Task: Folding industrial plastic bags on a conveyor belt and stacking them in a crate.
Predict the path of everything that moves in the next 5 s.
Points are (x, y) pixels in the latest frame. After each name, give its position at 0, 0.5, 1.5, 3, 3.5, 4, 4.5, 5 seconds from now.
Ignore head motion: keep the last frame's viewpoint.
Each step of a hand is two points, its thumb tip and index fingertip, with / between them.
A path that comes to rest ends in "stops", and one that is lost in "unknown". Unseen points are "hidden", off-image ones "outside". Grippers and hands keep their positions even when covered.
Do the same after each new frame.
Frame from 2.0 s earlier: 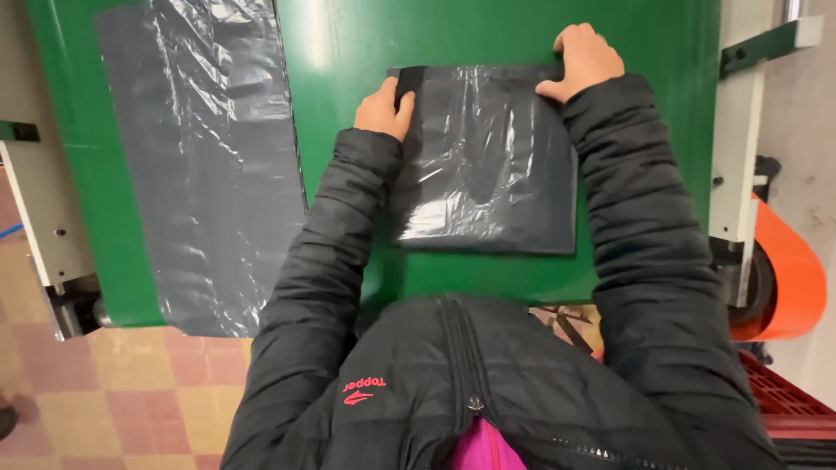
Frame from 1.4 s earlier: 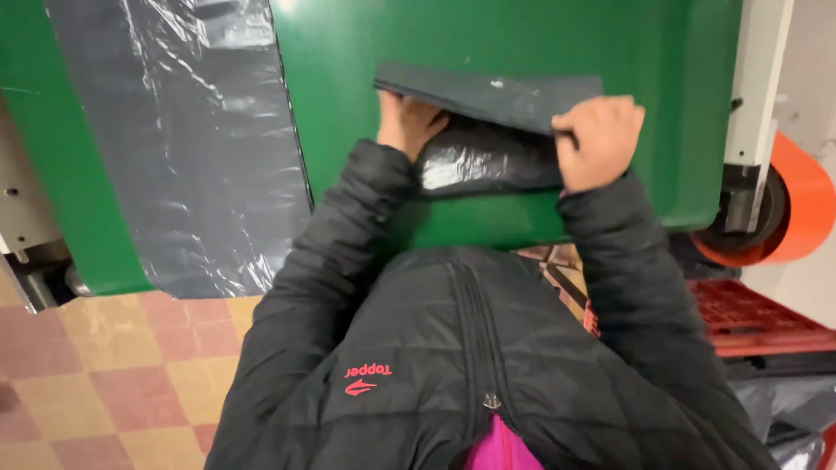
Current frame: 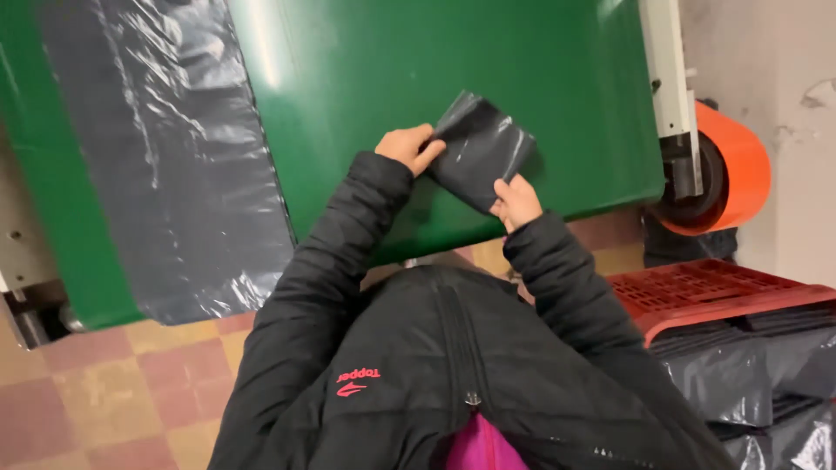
dark gray plastic bag: (481, 150) (470, 159) (383, 219) stops
dark gray plastic bag: (170, 144) (170, 144) (150, 206) (191, 174) (161, 227) (224, 210) (254, 190) (354, 192)
left hand: (445, 154)/(435, 153) (415, 158)/(393, 135) (227, 301)/(224, 281) (154, 138)/(210, 131) (160, 257)/(116, 227) (226, 200)/(241, 218) (242, 168)/(218, 166) (321, 185)/(300, 187)
right hand: (498, 181)/(494, 172) (498, 187)/(515, 170) (337, 266)/(309, 267) (251, 137)/(250, 123) (276, 227)/(263, 225) (278, 254)/(266, 245) (297, 211)/(287, 194) (393, 187)/(414, 161)

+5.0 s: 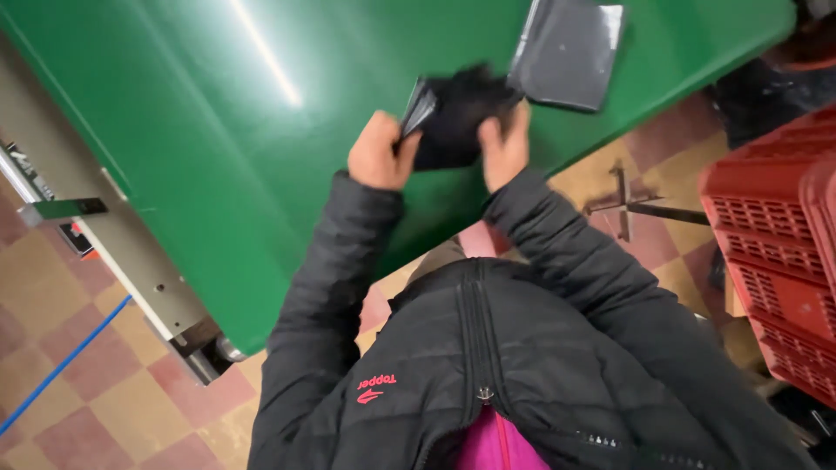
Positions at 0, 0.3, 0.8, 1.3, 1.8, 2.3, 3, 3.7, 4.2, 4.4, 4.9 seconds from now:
dark gray plastic bag: (457, 120) (571, 46) (543, 76) (712, 147) outside hidden hidden hidden hidden hidden hidden
dark gray plastic bag: hidden hidden hidden hidden hidden hidden outside (553, 28) (530, 20) (529, 27) (535, 17)
left hand: (417, 132)/(397, 138) (535, 21)/(517, 17) (524, 68)/(498, 60) (720, 137)/(757, 118) (643, 159)/(620, 176) (547, 159)/(539, 164) (537, 146)/(531, 108) (528, 139)/(524, 130) outside outside (571, 21)/outside
right hand: (488, 120)/(504, 88) (604, 36)/(643, 9) (573, 77)/(603, 37) (701, 147)/(719, 115) outside outside (648, 27)/(677, 4) (689, 26)/(696, 12) outside outside outside

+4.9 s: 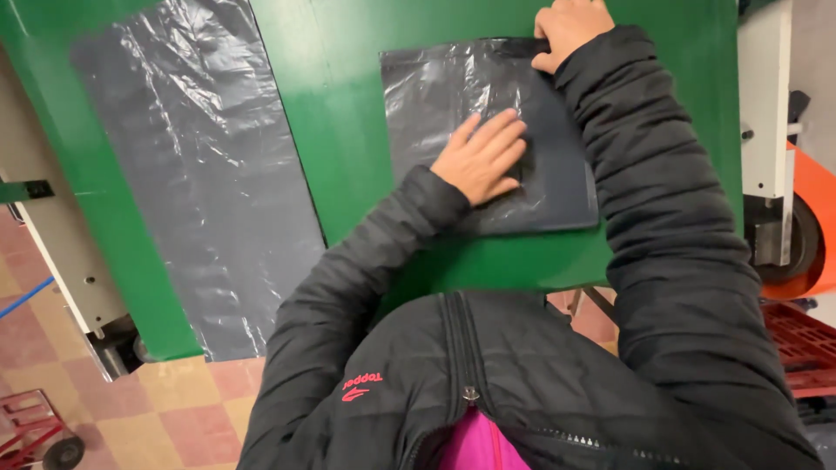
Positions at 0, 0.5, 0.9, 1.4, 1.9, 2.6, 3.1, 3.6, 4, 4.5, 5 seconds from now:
dark gray plastic bag: (490, 137) (487, 164) (497, 183) (536, 182) (495, 218) (508, 262) stops
dark gray plastic bag: (202, 176) (202, 176) (202, 176) (202, 176) (202, 176) (309, 241) (313, 258) (345, 226) (320, 215) (307, 252) (286, 254)
left hand: (509, 175)/(514, 140) (375, 157)/(406, 141) (447, 236)/(447, 228) (480, 160)/(489, 200) (449, 217)/(431, 210) (299, 375)/(273, 346) (259, 347)/(258, 335) (245, 186)/(239, 183) (300, 241)/(291, 211) (221, 287)/(217, 261) (252, 306)/(249, 310)
right hand: (537, 62)/(544, 38) (542, 194)/(534, 183) (532, 218)/(525, 205) (532, 236)/(523, 220) (535, 247)/(535, 239) (370, 370)/(329, 349) (401, 310)/(390, 296) (337, 170)/(328, 146) (324, 161)/(318, 145) (338, 267)/(329, 269) (278, 316)/(252, 305)

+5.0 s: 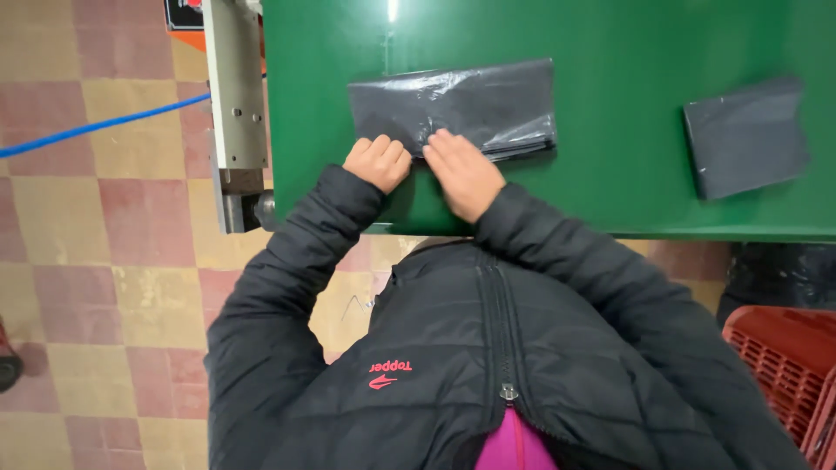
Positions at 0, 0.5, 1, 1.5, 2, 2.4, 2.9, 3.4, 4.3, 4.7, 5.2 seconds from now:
dark gray plastic bag: (455, 111) (484, 100) (551, 113) (735, 102) (663, 144) (746, 272) outside hidden hidden hidden hidden
dark gray plastic bag: hidden hidden hidden hidden hidden hidden hidden hidden outside outside (710, 48)
left hand: (399, 159)/(395, 161) (438, 95)/(427, 100) (534, 73)/(526, 59) (735, 60)/(728, 38) (668, 111)/(675, 94) (798, 265)/(831, 244) (671, 210)/(635, 222) (580, 204)/(564, 214) (612, 179)/(617, 143) (631, 181)/(670, 124) (635, 149)/(638, 145)
right hand: (446, 175)/(430, 149) (494, 146)/(488, 131) (568, 133)/(574, 125) (767, 116)/(832, 116) (708, 156)/(816, 126) (807, 300)/(817, 296) outside (757, 232)/(773, 218) (756, 126)/(789, 108) (759, 112)/(818, 104) outside

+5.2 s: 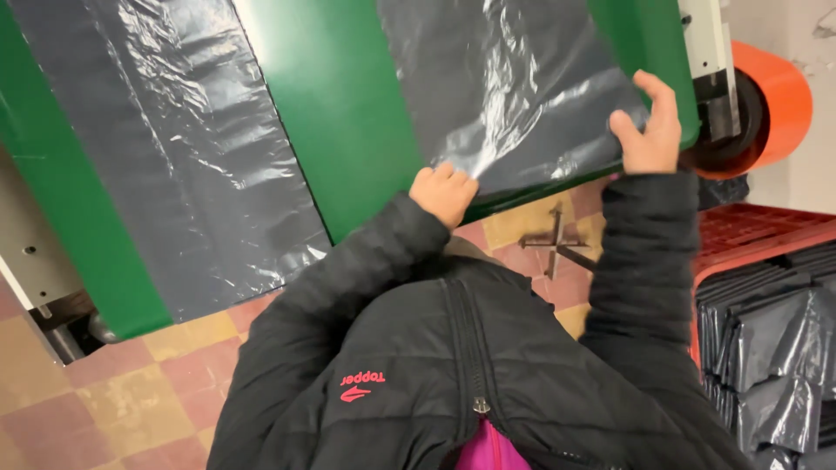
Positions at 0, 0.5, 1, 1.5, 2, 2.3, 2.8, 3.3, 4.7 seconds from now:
dark gray plastic bag: (509, 85) (464, 26) (461, 5) outside (459, 12) (459, 15) (501, 58) (498, 73) (380, 87)
dark gray plastic bag: (180, 144) (180, 144) (180, 144) (180, 144) (180, 144) (180, 144) (180, 144) (180, 144) (149, 163)
left hand: (466, 197)/(467, 193) outside outside (473, 6)/outside (372, 30)/outside (400, 96)/(399, 78) (468, 52)/(465, 75) (466, 59)/(445, 46) (163, 146)/(163, 139)
right hand: (618, 117)/(640, 79) outside outside outside (526, 46)/(522, 35) (521, 59)/(515, 39) (489, 137)/(472, 120) (525, 121)/(526, 120) (331, 112)/(333, 108)

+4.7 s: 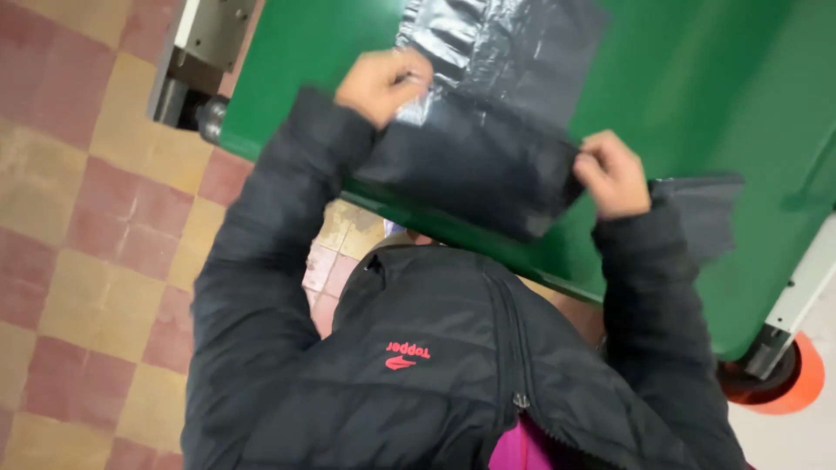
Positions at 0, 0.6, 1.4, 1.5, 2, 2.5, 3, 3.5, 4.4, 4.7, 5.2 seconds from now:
dark gray plastic bag: (477, 131) (477, 106) (463, 121) (466, 122) (464, 132) (478, 140) (499, 111) (502, 101) (657, 139) (607, 105) (726, 412)
left hand: (423, 90)/(426, 83) outside (364, 36)/(404, 46) (391, 73)/(390, 49) (400, 154)/(404, 152) (493, 107)/(479, 131) (505, 56)/(487, 45) (535, 65)/(537, 43) (706, 124)/(698, 96) (691, 133)/(708, 116) (705, 274)/(706, 249)
right hand: (582, 160)/(583, 156) (562, 46)/(584, 24) (516, 170)/(515, 168) (513, 175)/(515, 175) (500, 189)/(500, 181) (478, 195)/(472, 188) (510, 162)/(513, 155) (528, 156)/(528, 145) (697, 163)/(713, 178) (703, 160)/(806, 157) (765, 454)/(760, 453)

